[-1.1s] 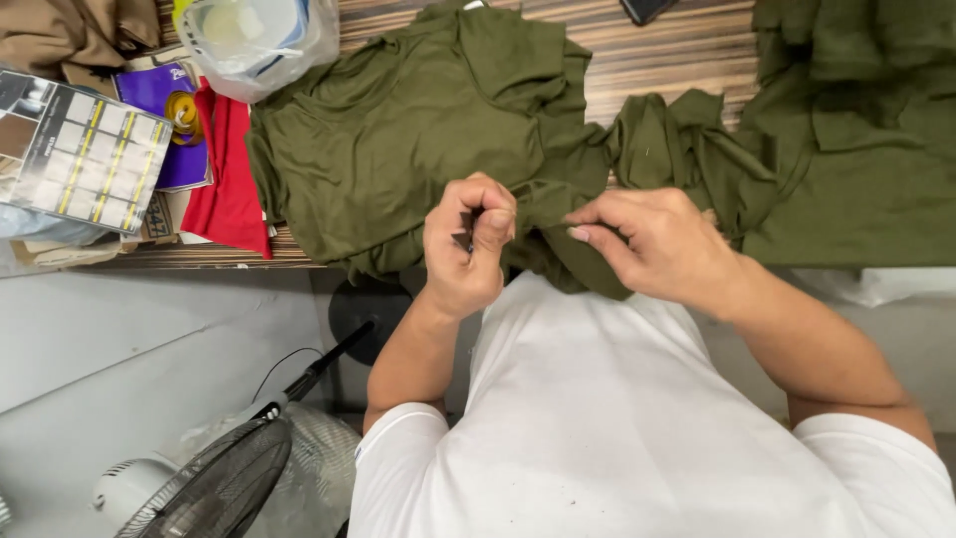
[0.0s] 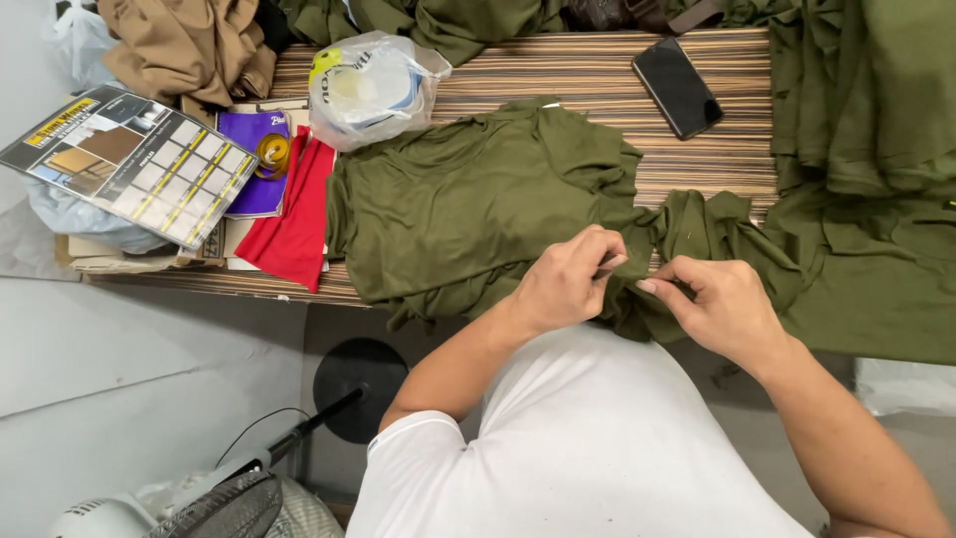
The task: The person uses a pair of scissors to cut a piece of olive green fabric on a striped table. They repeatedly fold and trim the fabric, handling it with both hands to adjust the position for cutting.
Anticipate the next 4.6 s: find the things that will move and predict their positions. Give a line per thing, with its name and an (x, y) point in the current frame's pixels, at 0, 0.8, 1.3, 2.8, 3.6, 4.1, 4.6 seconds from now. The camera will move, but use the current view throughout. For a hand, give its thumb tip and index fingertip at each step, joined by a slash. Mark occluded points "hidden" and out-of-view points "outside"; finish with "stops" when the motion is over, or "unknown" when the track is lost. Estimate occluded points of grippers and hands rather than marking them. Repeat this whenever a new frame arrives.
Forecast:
small blue-handled thread scissors: (605, 269) (587, 288) hidden (539, 240) (549, 231) (545, 243) (539, 220)
olive green T-shirt: (627, 269) (633, 253) (625, 244) (603, 246) (604, 237) (613, 239) (602, 234)
left hand: (618, 256)/(618, 257) (614, 278)/(621, 278) (591, 263)/(595, 261) (554, 194)/(551, 220) (576, 222)/(570, 246) (565, 216)/(565, 240) (563, 203)/(565, 218)
right hand: (653, 284)/(662, 290) (647, 272)/(655, 280) (638, 261)/(640, 253) (642, 272)/(631, 262) (634, 260)/(617, 237) (616, 263)/(621, 270) (633, 261)/(624, 270)

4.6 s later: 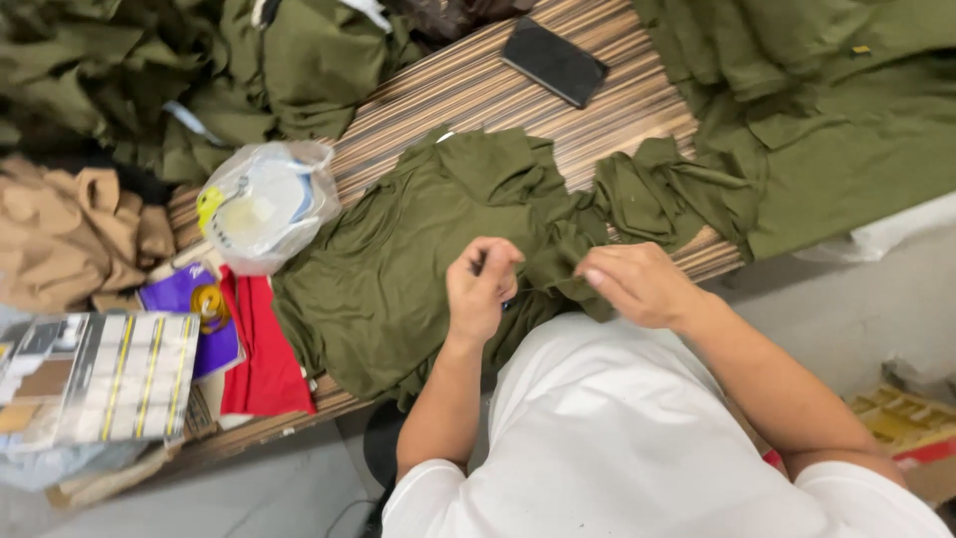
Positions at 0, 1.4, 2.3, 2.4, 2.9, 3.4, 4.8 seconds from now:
small blue-handled thread scissors: (484, 273) (545, 310) (505, 278) (503, 285) (468, 295) (513, 284) hidden
olive green T-shirt: (550, 254) (545, 256) (557, 247) (555, 240) (549, 237) (551, 280) (615, 232)
left hand: (498, 246)/(508, 259) (548, 313)/(539, 310) (497, 233)/(498, 259) (493, 240)/(495, 266) (457, 254)/(459, 281) (498, 236)/(504, 262) (592, 230)/(586, 214)
right hand: (591, 269)/(588, 278) (566, 293)/(574, 298) (608, 226)/(586, 220) (615, 219)/(586, 207) (645, 215)/(612, 190) (545, 258)/(546, 248) (628, 185)/(618, 201)

